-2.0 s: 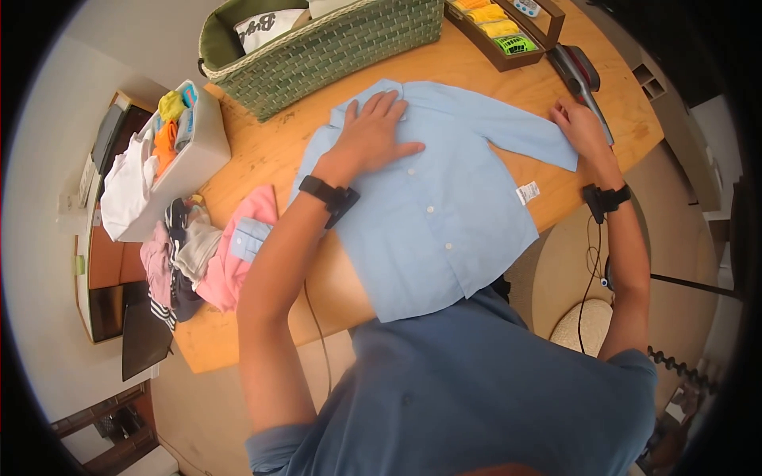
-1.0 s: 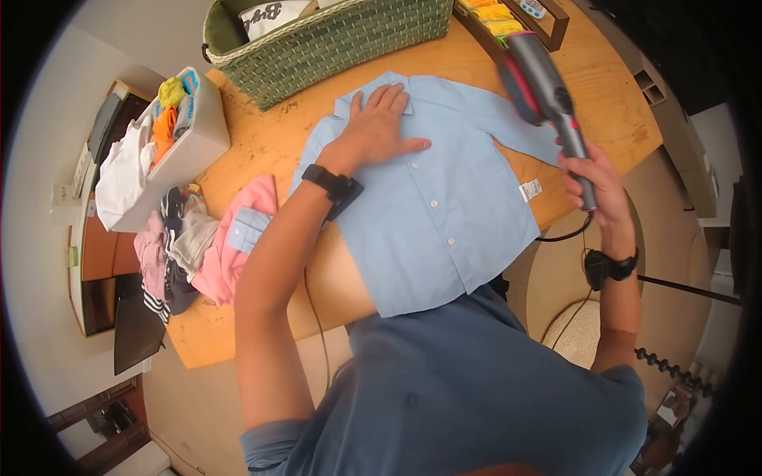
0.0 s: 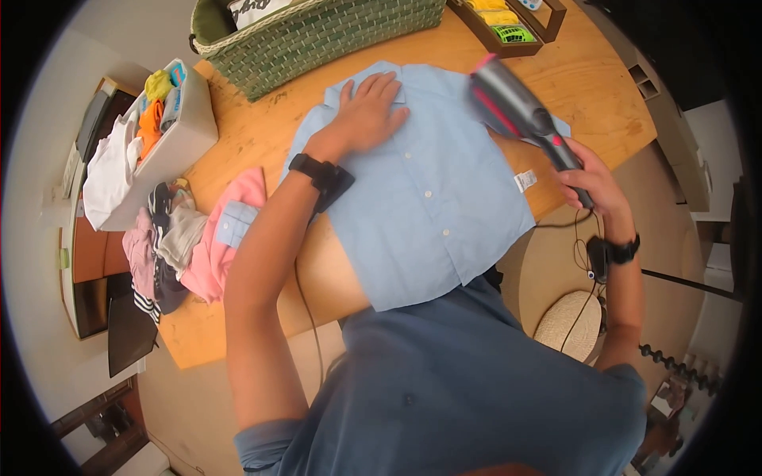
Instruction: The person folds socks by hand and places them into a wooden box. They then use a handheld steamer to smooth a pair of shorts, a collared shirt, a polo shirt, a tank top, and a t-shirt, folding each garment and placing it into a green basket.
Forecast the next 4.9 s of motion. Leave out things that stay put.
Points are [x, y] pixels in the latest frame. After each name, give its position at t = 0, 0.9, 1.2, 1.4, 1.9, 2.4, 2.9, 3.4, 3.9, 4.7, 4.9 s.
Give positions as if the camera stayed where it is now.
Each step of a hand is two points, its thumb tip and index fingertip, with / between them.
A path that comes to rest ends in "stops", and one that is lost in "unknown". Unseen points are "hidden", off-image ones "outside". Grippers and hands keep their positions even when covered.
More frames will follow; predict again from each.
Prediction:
light blue collared shirt: [426, 186] [419, 198] [414, 188] [406, 161] [412, 186] [414, 182] [422, 167] [413, 171] [443, 157] stops
gray and pink handheld steamer: [526, 119] [474, 177] [363, 140] [386, 211] [553, 141] [580, 82] [576, 88] [576, 88] [576, 88] [600, 83] [565, 88]
left hand: [404, 115]/[394, 83] [359, 103]/[364, 80] [296, 157]/[300, 134] [296, 162]/[302, 137] [293, 176]/[292, 160] [298, 232]/[298, 216] [317, 188]/[313, 181] [284, 222]/[283, 222] [298, 245]/[293, 227] [345, 93]/[358, 87] [345, 96]/[359, 89]
right hand: [561, 174]/[550, 154] [544, 228]/[522, 206] [432, 165]/[426, 161] [469, 230]/[451, 219] [599, 207]/[586, 171] [583, 103]/[589, 79] [419, 109]/[392, 87] [430, 184]/[400, 151] [478, 256]/[449, 246] [606, 109]/[607, 100] [592, 133]/[582, 114]

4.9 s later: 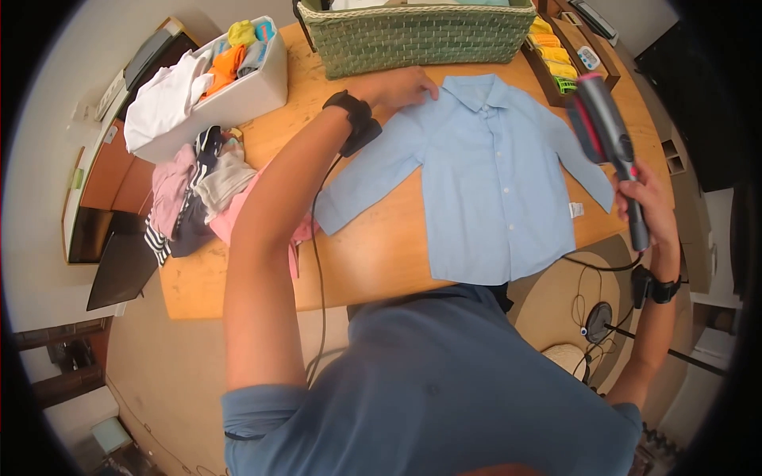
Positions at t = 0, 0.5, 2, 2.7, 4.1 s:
light blue collared shirt: [495, 178] [476, 206] [521, 204] [577, 123] [472, 184]
gray and pink handheld steamer: [611, 140] [428, 145] [626, 144] stops
left hand: [420, 100]/[433, 99] [413, 106]/[428, 102] [523, 119]/[526, 106] outside [360, 133]/[369, 126]
right hand: [622, 182]/[617, 167] [449, 178]/[446, 169] [529, 113]/[509, 106] unknown

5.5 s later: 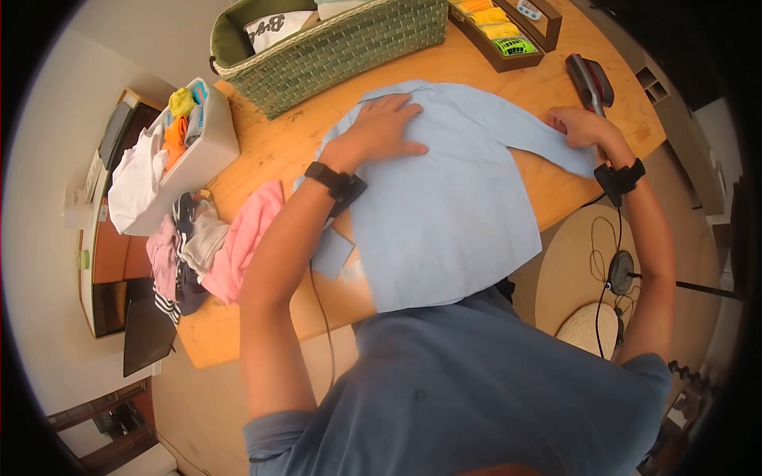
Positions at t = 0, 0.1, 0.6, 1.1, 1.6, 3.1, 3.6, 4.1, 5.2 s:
light blue collared shirt: [441, 196] [439, 196] [439, 192] [439, 194] hidden [417, 188] [428, 201] [427, 190] [437, 178]
gray and pink handheld steamer: [591, 89] [591, 89] [593, 95] [568, 103] [529, 127] [483, 213] [386, 184] [537, 152] [575, 93]
right hand: [572, 139]/[554, 129] [574, 135]/[558, 126] [600, 125]/[606, 110] [589, 155]/[575, 136] [536, 171]/[531, 159] [550, 238]/[530, 215] [451, 203]/[442, 191] [578, 204]/[570, 182] [472, 85]/[475, 75]

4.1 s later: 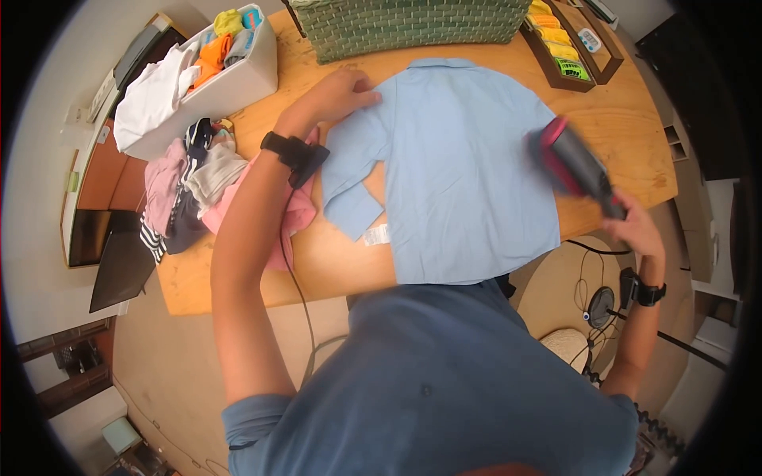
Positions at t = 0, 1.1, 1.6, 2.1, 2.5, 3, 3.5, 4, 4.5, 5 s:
light blue collared shirt: [468, 173] [480, 164] [498, 158] [505, 158] [504, 156] [480, 164] [496, 149] [499, 157] [503, 174] [504, 187]
gray and pink handheld steamer: [580, 167] [620, 126] [620, 126] [618, 126] [633, 131] [463, 105] [404, 221] [645, 141] [635, 140] [635, 140]
left hand: [376, 101]/[369, 95] [363, 139]/[359, 130] [368, 105]/[367, 101] [351, 158]/[350, 138] [425, 68]/[433, 71] [418, 60]/[427, 66] [421, 64]/[430, 70] [465, 60]/[461, 50] [474, 82]/[467, 70] [467, 106]/[470, 95]
right hand: [605, 223]/[599, 202] [527, 90]/[531, 81] [520, 147]/[511, 115] [625, 147]/[635, 136] [635, 170]/[637, 157] [495, 152]/[488, 143] [466, 254]/[446, 240] [644, 171]/[644, 169] [627, 193]/[627, 186] [549, 257]/[545, 240]

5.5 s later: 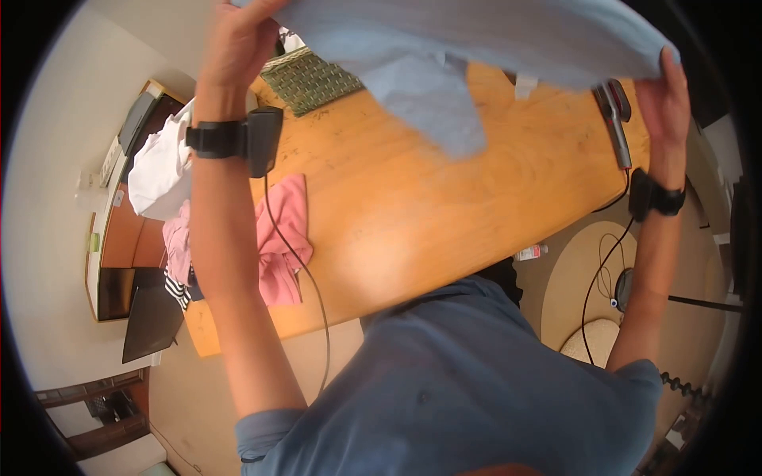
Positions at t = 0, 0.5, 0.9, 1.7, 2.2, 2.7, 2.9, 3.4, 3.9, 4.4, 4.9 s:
light blue collared shirt: [458, 42] [431, 192] [427, 192] [415, 190] [411, 172] [416, 173] [418, 170] [420, 171] [409, 172] [421, 182] [371, 189]
left hand: outside [348, 225]/[342, 198] [354, 217]/[348, 197] [352, 216]/[348, 207] [347, 198]/[338, 187] [352, 196]/[338, 188] [351, 197]/[338, 191] [354, 198]/[338, 192] [349, 197]/[329, 185] [336, 201]/[334, 196] [288, 173]/[289, 170]
right hand: [669, 56]/[647, 31] [541, 181]/[536, 162] [539, 199]/[528, 181] [398, 75]/[406, 69] [428, 58]/[434, 50] [494, 162]/[495, 152] [496, 133]/[500, 129] [446, 82]/[457, 79] [442, 64]/[437, 55] [517, 151]/[507, 154] [375, 183]/[357, 177]

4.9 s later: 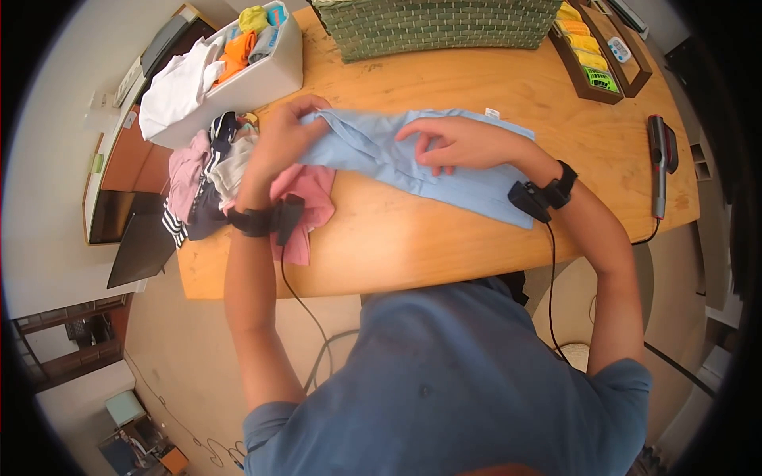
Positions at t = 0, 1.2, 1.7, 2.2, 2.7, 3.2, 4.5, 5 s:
light blue collared shirt: [423, 164] [473, 143] outside outside stops
pink polo shirt: [304, 202] [304, 202] [304, 202] [304, 202] [316, 188] [412, 142] [521, 160] [460, 185]
left hand: [328, 122]/[330, 118] [439, 110]/[435, 96] [358, 98]/[355, 78] [375, 131]/[374, 120] [300, 174]/[296, 156] [389, 151]/[383, 131] [446, 110]/[432, 43] [499, 146]/[490, 133]
right hand: [426, 158]/[405, 144] [482, 127]/[461, 100] outside outside [351, 174]/[336, 148] [422, 114]/[409, 95] [575, 51]/[546, 30] [519, 105]/[516, 82]

